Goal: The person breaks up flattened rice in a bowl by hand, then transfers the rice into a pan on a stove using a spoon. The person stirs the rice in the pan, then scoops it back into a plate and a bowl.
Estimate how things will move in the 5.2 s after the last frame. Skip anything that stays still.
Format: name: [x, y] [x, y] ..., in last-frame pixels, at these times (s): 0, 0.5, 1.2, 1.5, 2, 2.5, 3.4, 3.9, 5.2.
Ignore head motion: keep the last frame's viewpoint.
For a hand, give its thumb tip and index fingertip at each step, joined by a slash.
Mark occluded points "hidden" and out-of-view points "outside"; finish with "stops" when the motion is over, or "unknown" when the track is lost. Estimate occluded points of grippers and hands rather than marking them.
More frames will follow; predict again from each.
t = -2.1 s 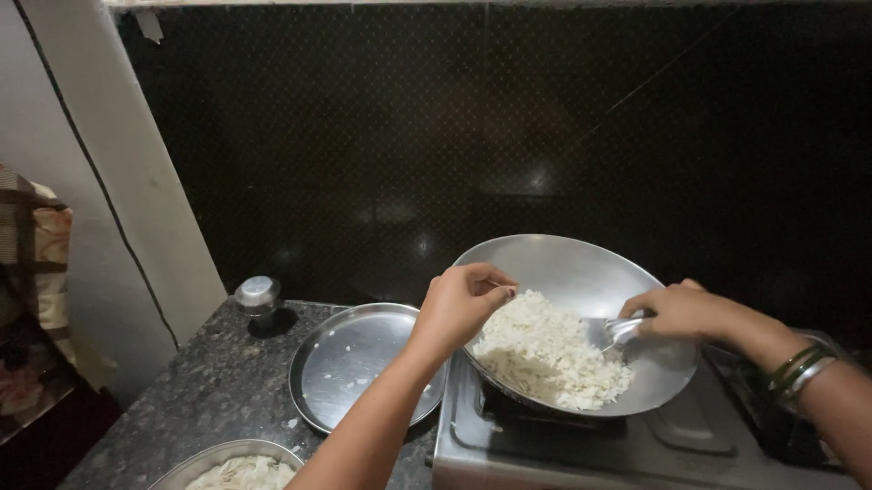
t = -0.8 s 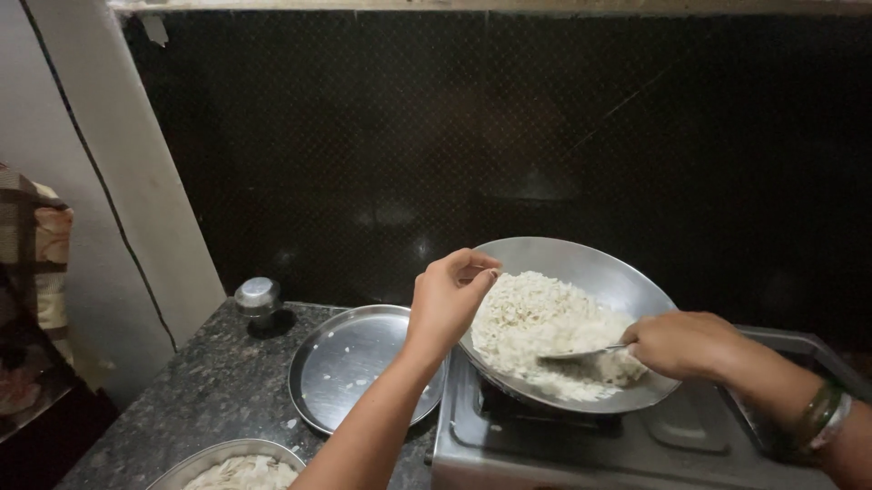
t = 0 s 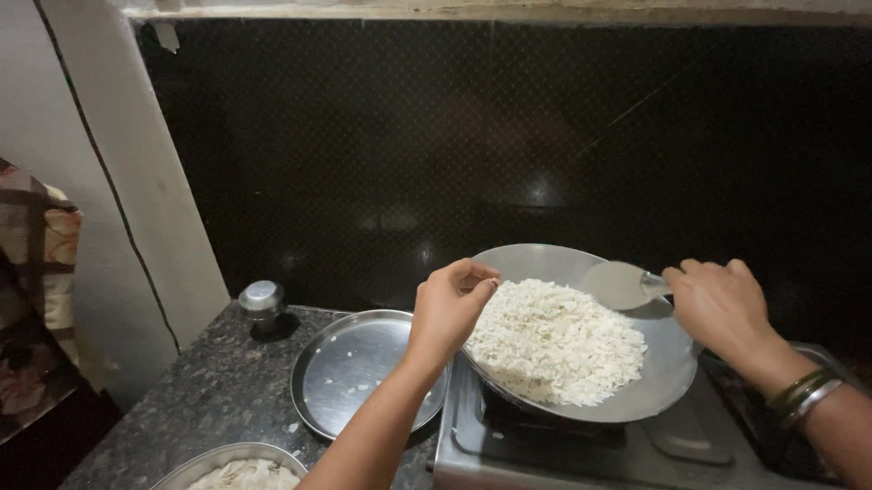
steel serving spoon: [640, 286] [561, 344] [598, 249] [590, 255] [613, 252] [603, 257] [616, 268] [618, 276] [624, 279]
left hand: [492, 284]/[493, 277] [499, 296]/[493, 283] [511, 336]/[512, 319] [519, 374]/[532, 349] [523, 301]/[526, 293] [527, 296]/[528, 293] [537, 296]/[552, 286] [545, 331]/[548, 315] [539, 301]/[549, 298]
right hand: [683, 291]/[674, 282] [592, 355]/[584, 354] [651, 283]/[650, 272] [638, 295]/[640, 284] [642, 298]/[647, 294] [627, 304]/[626, 309] [639, 324]/[634, 326] [639, 329]/[634, 330] [648, 331]/[645, 330]

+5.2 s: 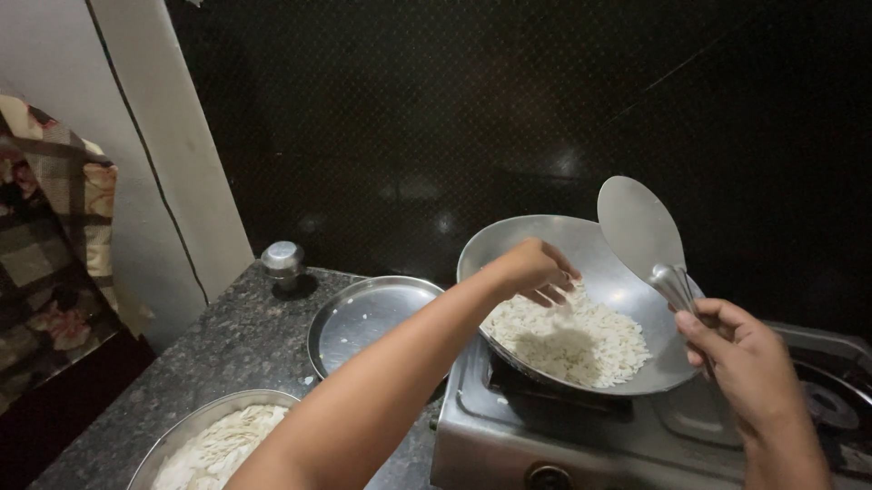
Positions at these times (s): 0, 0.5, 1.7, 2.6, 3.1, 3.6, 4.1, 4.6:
steel serving spoon: [658, 263] [644, 263] [608, 256] [642, 350] [615, 365] [593, 355] [562, 341] hidden
round steel plate: [383, 338] [383, 338] [383, 338] [383, 338] [383, 338] [383, 338] [383, 338] [405, 337]
left hand: [565, 281]/[575, 278] [551, 277]/[566, 276] [411, 304]/[416, 300] [403, 328]/[408, 321] [396, 319]/[404, 316] [387, 314]/[394, 310] [376, 329]/[382, 327] [370, 354]/[368, 350]
right hand: [681, 317]/[676, 316] [679, 305]/[690, 279] [649, 298]/[655, 281] [694, 368]/[690, 358] [655, 396]/[658, 369] [544, 324]/[559, 306] [427, 390]/[426, 363] [417, 402]/[410, 387]

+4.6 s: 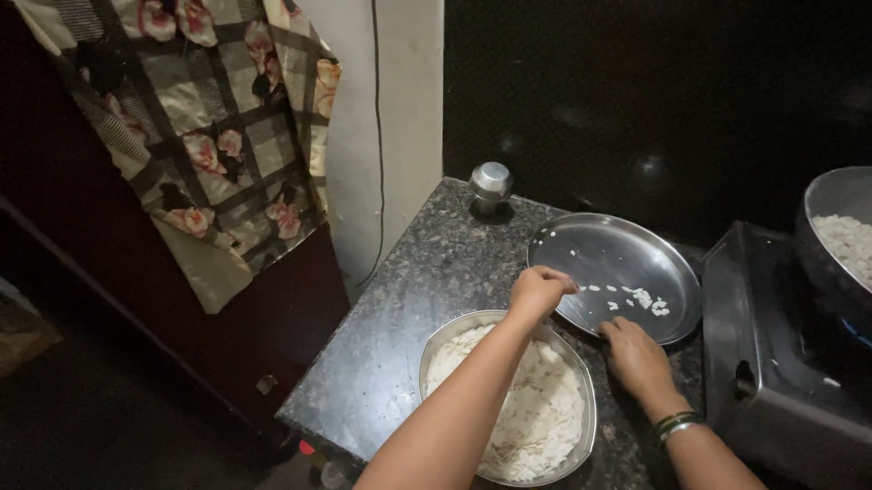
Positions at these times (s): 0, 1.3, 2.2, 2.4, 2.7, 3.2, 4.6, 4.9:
round steel plate: [613, 279] [541, 231] [520, 212] [510, 200] [527, 193] [536, 201] [661, 239] [657, 243]
left hand: [575, 290]/[567, 285] [459, 245]/[469, 243] [411, 257]/[419, 236] [400, 250]/[423, 239] [413, 251]/[429, 231] [416, 247]/[433, 232] [540, 244]/[548, 245] [540, 249]/[546, 254]
right hand: [614, 345]/[604, 329] [608, 277]/[621, 257] [621, 282]/[629, 268] [563, 301]/[558, 281] [495, 324]/[501, 302] [493, 353]/[489, 342] outside outside

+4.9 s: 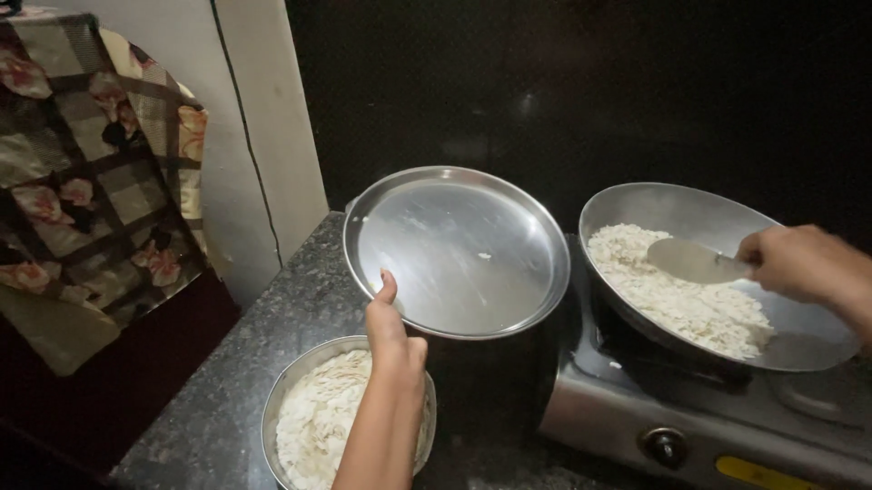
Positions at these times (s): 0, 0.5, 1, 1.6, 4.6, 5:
steel serving spoon: [711, 265] [730, 239] [703, 272] [687, 268] [727, 291] [692, 289]
round steel plate: [456, 253] [459, 263] [461, 269] [465, 271] [480, 282] [480, 282]
left hand: [384, 268]/[402, 272] [395, 275]/[405, 279] [396, 280]/[408, 283] [400, 281]/[412, 282] [401, 297]/[419, 295] [400, 299]/[416, 296]
right hand: [752, 278]/[750, 266] [768, 260]/[775, 235] [733, 269]/[721, 261] [718, 273]/[714, 278] [753, 284]/[752, 285] [711, 289]/[711, 294]

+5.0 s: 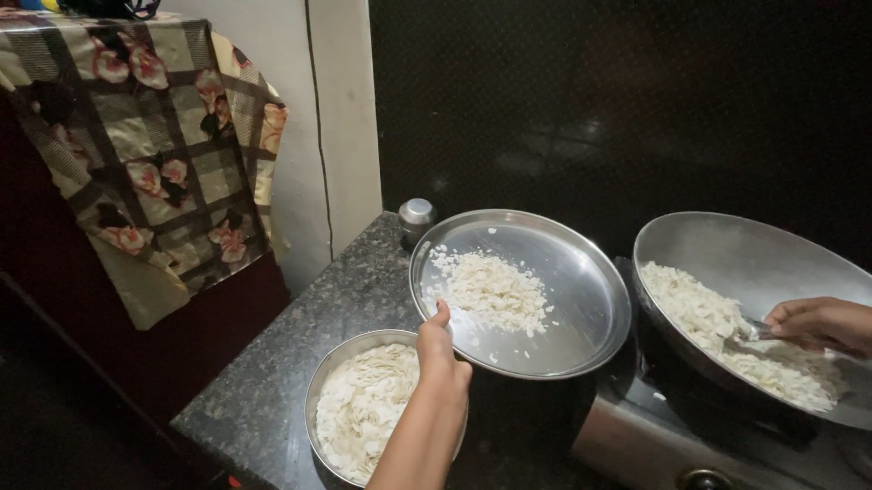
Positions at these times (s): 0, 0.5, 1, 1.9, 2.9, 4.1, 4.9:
steel serving spoon: [747, 331] [759, 300] [755, 240] [583, 207] [782, 319] [745, 232] [618, 211]
left hand: [441, 299]/[456, 299] [438, 299]/[455, 298] [445, 299]/[462, 298] [450, 299]/[468, 302] [451, 308]/[463, 308] [455, 311]/[467, 310] [436, 301]/[450, 301]
right hand: [769, 333]/[769, 339] [793, 302]/[790, 301] [815, 245]/[802, 248] [624, 212]/[632, 206] [828, 332]/[832, 326] [794, 241]/[795, 256] [671, 221]/[682, 214]

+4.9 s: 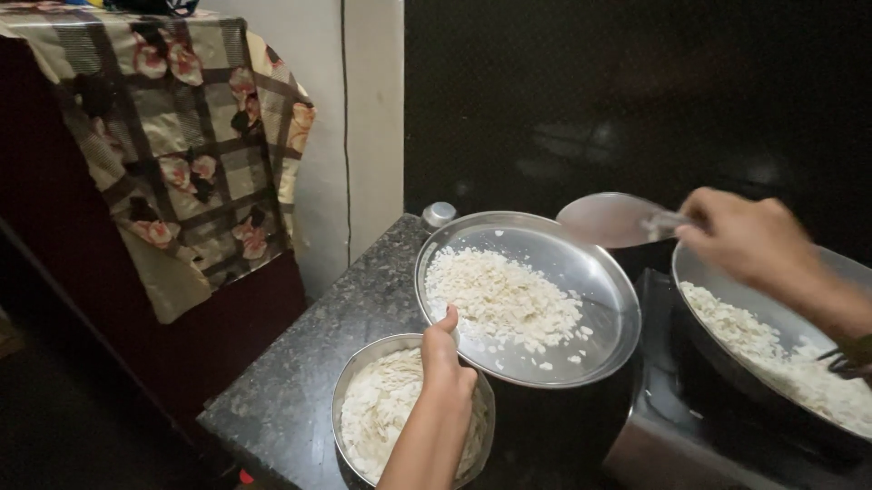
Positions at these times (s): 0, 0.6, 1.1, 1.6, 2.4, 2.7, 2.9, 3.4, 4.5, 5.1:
steel serving spoon: [638, 222] [726, 311] [790, 374] [768, 340] [684, 261] [640, 255] [639, 239] [822, 303] [790, 314] [654, 256]
round steel plate: [527, 299] [540, 313] [540, 319] [540, 320] [551, 315] [554, 317] [554, 316] [545, 326] [543, 320] [549, 318]
left hand: [453, 304]/[465, 304] [469, 313]/[478, 314] [469, 319]/[477, 322] [470, 321]/[476, 320] [477, 315]/[486, 316] [479, 316]/[490, 318] [477, 317]/[488, 318] [473, 325]/[482, 325] [470, 321]/[480, 323] [473, 318]/[482, 320]

